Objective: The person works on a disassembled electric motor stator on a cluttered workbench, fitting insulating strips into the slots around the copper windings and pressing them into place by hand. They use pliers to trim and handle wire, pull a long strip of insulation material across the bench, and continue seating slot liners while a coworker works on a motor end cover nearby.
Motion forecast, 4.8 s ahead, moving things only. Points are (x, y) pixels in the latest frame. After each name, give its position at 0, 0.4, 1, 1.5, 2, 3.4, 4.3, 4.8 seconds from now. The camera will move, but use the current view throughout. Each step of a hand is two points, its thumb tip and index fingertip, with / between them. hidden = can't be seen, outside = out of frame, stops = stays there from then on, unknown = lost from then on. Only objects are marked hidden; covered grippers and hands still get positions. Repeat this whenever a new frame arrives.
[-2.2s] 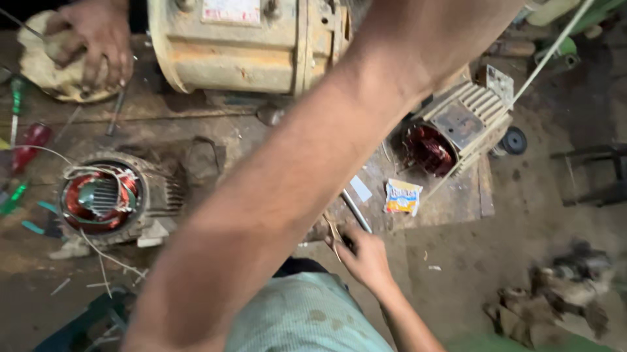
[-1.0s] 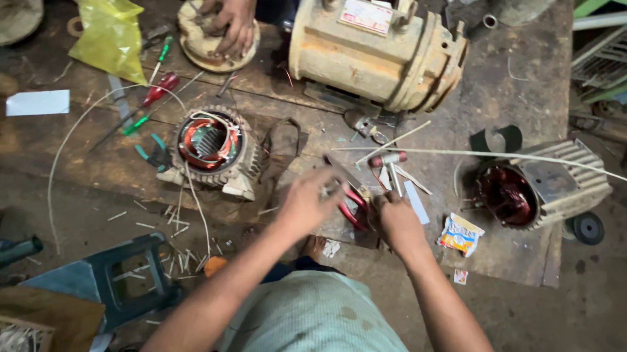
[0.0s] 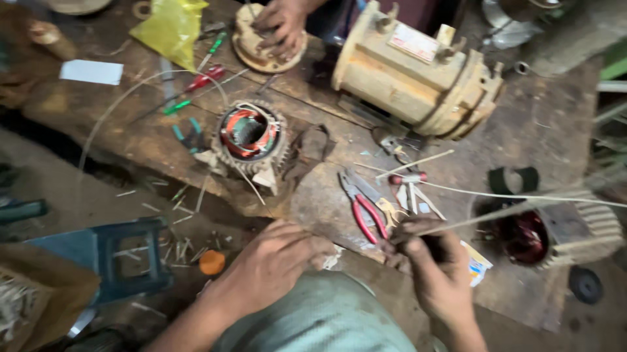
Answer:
short white sleeve piece: (495, 215) (484, 221) (448, 227) (400, 205) (371, 191) (249, 233) (248, 196) (166, 157)
left hand: (307, 262)/(324, 248) (332, 254)/(348, 234) (338, 242)/(335, 213) (286, 209)/(303, 186) (255, 188)/(271, 176) (249, 350)/(259, 348) (177, 261)/(187, 237) (224, 224)/(211, 190)
right hand: (411, 242)/(408, 232) (410, 241)/(408, 227) (357, 242)/(357, 233) (324, 213)/(323, 204) (306, 196)/(305, 190) (244, 260)/(248, 229) (247, 199)/(249, 186) (249, 232)/(255, 222)

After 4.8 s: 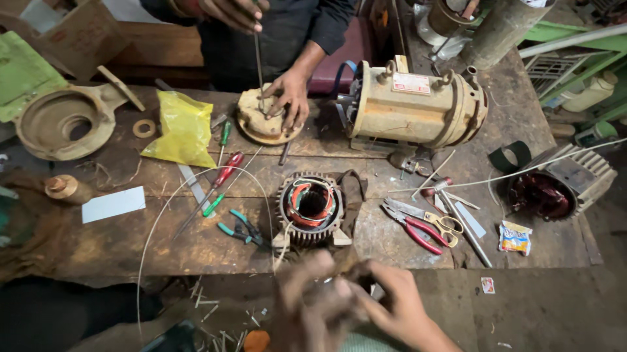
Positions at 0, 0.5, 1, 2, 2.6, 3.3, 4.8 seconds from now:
short white sleeve piece: (281, 256) (287, 263) (269, 256) (259, 265) (253, 257) (255, 250) (252, 254)
left hand: (358, 294)/(340, 268) (305, 306)/(285, 257) (359, 267)/(347, 268) (317, 254)/(314, 255) (319, 243)/(315, 250) (314, 230)/(307, 236) (318, 232)/(306, 226)
right hand: (350, 292)/(351, 281) (380, 327)/(385, 320) (384, 248)/(372, 259) (358, 234)/(361, 226) (370, 254)/(373, 248) (367, 259)/(370, 254) (334, 212)/(335, 207)

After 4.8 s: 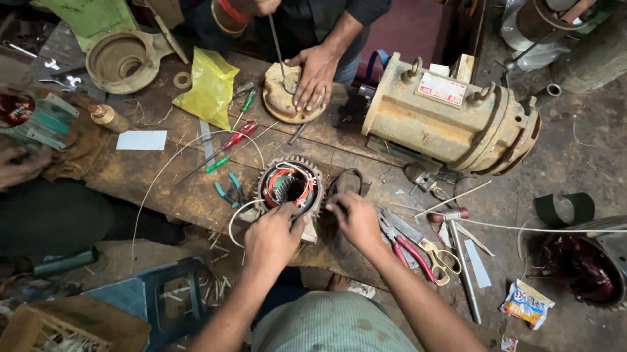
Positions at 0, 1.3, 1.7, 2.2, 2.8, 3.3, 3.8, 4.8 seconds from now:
short white sleeve piece: (232, 221) (302, 204) (303, 206) (305, 205) (328, 208) (329, 208) (332, 209) (310, 208)
left hand: (303, 221)/(294, 212) (256, 215)/(275, 202) (261, 219)/(287, 204) (258, 217)/(290, 203) (304, 189)/(314, 170) (316, 199)/(319, 189) (317, 199)/(318, 189) (317, 229)/(315, 223)
right hand: (333, 207)/(336, 202) (399, 257)/(395, 264) (399, 261)/(394, 265) (381, 269)/(377, 271) (361, 217)/(357, 207) (361, 208)/(362, 202) (358, 217)/(358, 215) (393, 255)/(391, 247)

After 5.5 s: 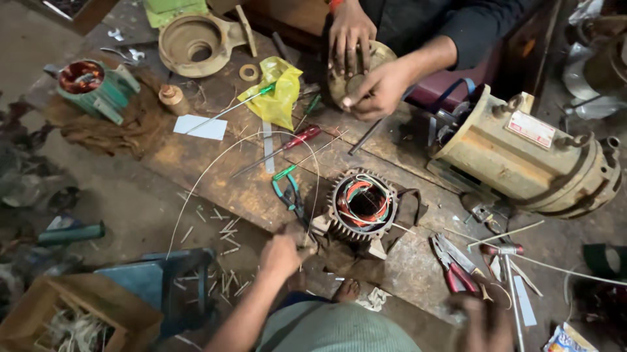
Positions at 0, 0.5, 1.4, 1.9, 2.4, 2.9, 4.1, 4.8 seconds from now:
brass-handled scissors: (478, 278) (478, 278) (478, 278) (478, 278) (478, 278) (478, 278) (499, 319) (498, 287)
long thin white insulating sleeve: (220, 154) (367, 325) (422, 253) (404, 250) (403, 294) outside (583, 230) (595, 225)
left hand: (307, 247)/(295, 244) (344, 322)/(344, 312) (404, 258)/(404, 254) (392, 266)/(401, 255) (395, 296)/(411, 287) (431, 266)/(425, 258) (433, 252)/(425, 244) (441, 287)/(435, 279)
right hand: (480, 303)/(489, 291) (378, 345)/(375, 322) (444, 279)/(450, 269) (412, 268)/(414, 254) (409, 305)/(417, 296) outside (463, 320)/(462, 302) (479, 297)/(488, 294)

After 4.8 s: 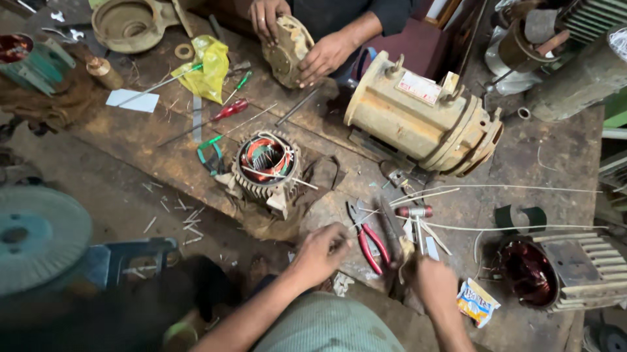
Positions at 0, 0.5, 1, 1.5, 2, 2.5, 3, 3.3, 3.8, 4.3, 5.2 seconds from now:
brass-handled scissors: (402, 244) (399, 232) stops
short thin white sleeve piece: hidden hidden (420, 240) (473, 269) (406, 251) (320, 227) (387, 283) (435, 324) (426, 289) (419, 300) (344, 251)
left hand: (350, 246)/(347, 240) (352, 258)/(371, 249) (294, 179)/(301, 171) (282, 161)/(283, 168) (222, 286)/(233, 284) (286, 230)/(291, 206) (290, 209)/(296, 199) (305, 269)/(304, 262) (302, 270)/(290, 265) (308, 268)/(300, 261) (317, 249)/(332, 236)
right hand: (401, 264)/(411, 261) (394, 262)/(381, 259) (421, 269)/(407, 265) (443, 278)/(430, 273) (306, 242)/(314, 219) (336, 250)/(340, 243) outside (368, 294)/(375, 279) (364, 287)/(376, 275) (349, 287)/(359, 281) (360, 269)/(367, 263)

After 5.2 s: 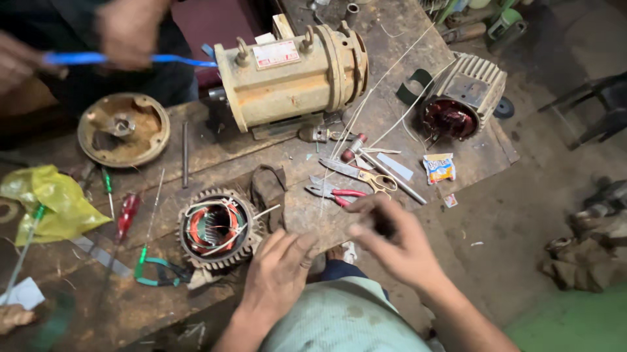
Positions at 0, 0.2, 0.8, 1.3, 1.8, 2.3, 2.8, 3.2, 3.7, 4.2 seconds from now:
long thick white insulating sleeve: (407, 113) (407, 113) (407, 113) (407, 113) (407, 113) (400, 113) (399, 134) (379, 134) stops
short thin white sleeve piece: (333, 233) (313, 230) (261, 223) hidden hidden hidden (257, 222) (251, 205) (255, 213) (255, 220)
left hand: (313, 251)/(314, 231) (305, 268)/(316, 248) (245, 231)/(247, 213) (246, 239)/(229, 222) (289, 282)/(279, 276) (292, 281)/(284, 276) (286, 258)/(280, 254) (284, 259)/(280, 252) (283, 255)/(278, 246) (287, 250)/(281, 232)
right hand: (356, 232)/(355, 223) (406, 258)/(395, 265) (422, 289)/(410, 274) (402, 210)/(390, 187) (343, 166)/(336, 157) (348, 173)/(342, 164) (344, 152)/(334, 143) (292, 205)/(285, 197) (287, 219)/(276, 209) (299, 230)/(287, 213)

